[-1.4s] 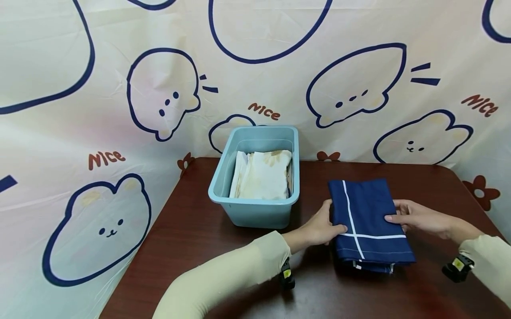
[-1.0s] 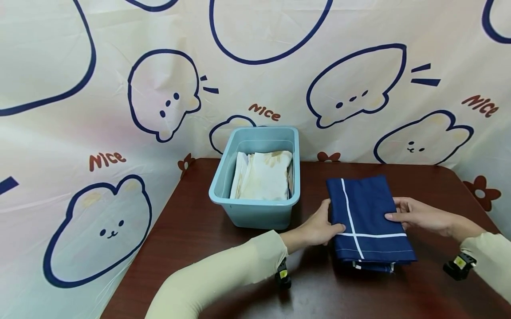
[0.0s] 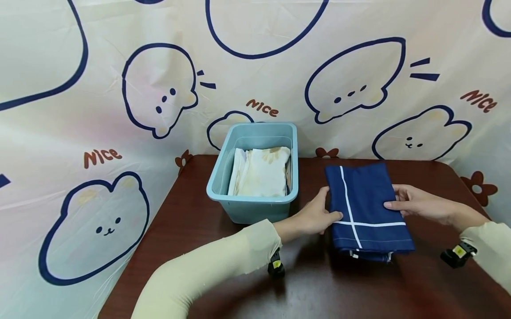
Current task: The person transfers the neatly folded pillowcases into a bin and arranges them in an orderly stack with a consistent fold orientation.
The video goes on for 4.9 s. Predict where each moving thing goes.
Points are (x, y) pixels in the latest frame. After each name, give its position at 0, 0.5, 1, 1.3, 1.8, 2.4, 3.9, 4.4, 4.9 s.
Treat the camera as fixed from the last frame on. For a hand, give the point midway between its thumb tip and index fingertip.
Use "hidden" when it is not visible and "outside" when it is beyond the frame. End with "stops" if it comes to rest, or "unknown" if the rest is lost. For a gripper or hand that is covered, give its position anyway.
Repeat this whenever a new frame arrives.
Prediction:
folded navy pillowcase with white stripes: (366, 207) (366, 203) (363, 196) (361, 192) (354, 185) (339, 180) (312, 168) (303, 166) (295, 161)
left hand: (333, 198) (332, 194) (329, 187) (327, 184) (319, 177) (305, 168) (281, 158) (275, 155) (267, 151)
right hand: (374, 199) (375, 193) (370, 187) (367, 182) (361, 175) (347, 170) (321, 157) (314, 153) (307, 150)

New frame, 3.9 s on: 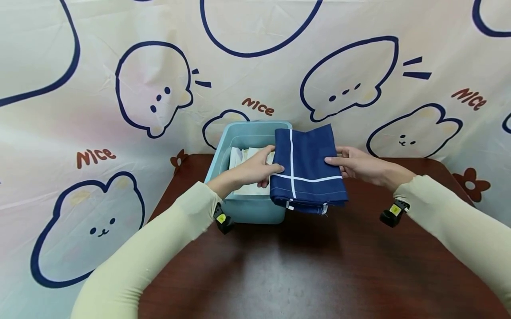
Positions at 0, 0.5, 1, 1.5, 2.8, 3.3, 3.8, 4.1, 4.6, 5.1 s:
folded navy pillowcase with white stripes: (308, 167) (299, 164) (291, 160) (282, 156) (269, 151) (262, 147) (258, 147) (255, 148) (254, 151) (254, 153)
left hand: (277, 157) (271, 154) (263, 149) (256, 145) (243, 139) (237, 136) (233, 136) (231, 137) (230, 140) (228, 144)
right hand: (317, 155) (310, 152) (303, 149) (295, 145) (283, 141) (277, 139) (273, 138) (273, 139) (272, 141) (270, 142)

